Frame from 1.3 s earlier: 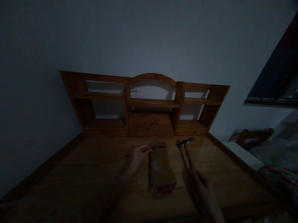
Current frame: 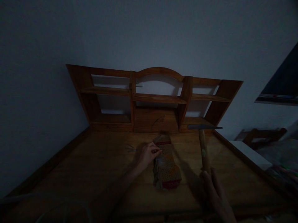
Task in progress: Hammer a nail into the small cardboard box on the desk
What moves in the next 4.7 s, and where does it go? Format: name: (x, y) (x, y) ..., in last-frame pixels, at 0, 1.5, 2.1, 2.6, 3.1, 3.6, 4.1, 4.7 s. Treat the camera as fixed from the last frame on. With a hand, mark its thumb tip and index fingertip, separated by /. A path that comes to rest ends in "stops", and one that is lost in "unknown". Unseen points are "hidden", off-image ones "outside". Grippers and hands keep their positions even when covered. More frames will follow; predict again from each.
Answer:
wooden-handled hammer: hidden (183, 158) (181, 159) (186, 150) (186, 150) (184, 155) (182, 157) (185, 154)
left hand: (161, 151)/(161, 151) (160, 152)/(161, 152) (160, 153)/(161, 153) (158, 148)/(158, 147) (160, 149)/(161, 148) (160, 149)/(160, 149) (160, 150)/(160, 150) (156, 147)/(161, 144)

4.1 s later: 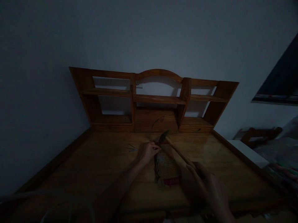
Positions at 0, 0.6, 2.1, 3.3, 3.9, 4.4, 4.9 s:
wooden-handled hammer: (182, 155) (184, 152) (187, 155) (188, 156) (195, 160) stops
left hand: (160, 149)/(160, 149) (156, 146)/(161, 143) (156, 148)/(162, 143) (155, 148)/(161, 142) (144, 134)/(144, 132) unknown
right hand: (191, 168)/(192, 165) (193, 165)/(193, 164) (196, 169)/(196, 167) (199, 173)/(199, 169) (206, 180)/(202, 177) (207, 178)/(202, 179) (206, 177)/(202, 180)

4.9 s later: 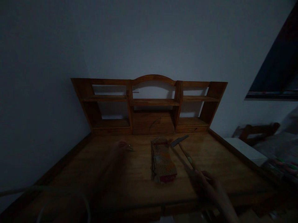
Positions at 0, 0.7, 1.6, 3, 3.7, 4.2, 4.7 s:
wooden-handled hammer: (188, 157) (184, 159) (184, 159) (184, 152) (179, 161) (181, 153) (181, 151)
small metal nail: (129, 146) (150, 142) (158, 149) (158, 151) (157, 152) (158, 154) (157, 151)
left hand: (129, 145)/(127, 145) (149, 142)/(149, 142) (158, 149)/(154, 150) (158, 152)/(154, 152) (157, 153)/(154, 152) (158, 154)/(154, 153) (156, 151)/(155, 150)
right hand: (198, 173)/(196, 176) (194, 173)/(195, 175) (193, 174)/(193, 178) (196, 171)/(199, 165) (193, 179)/(192, 171) (193, 172)/(193, 165) (192, 170)/(193, 163)

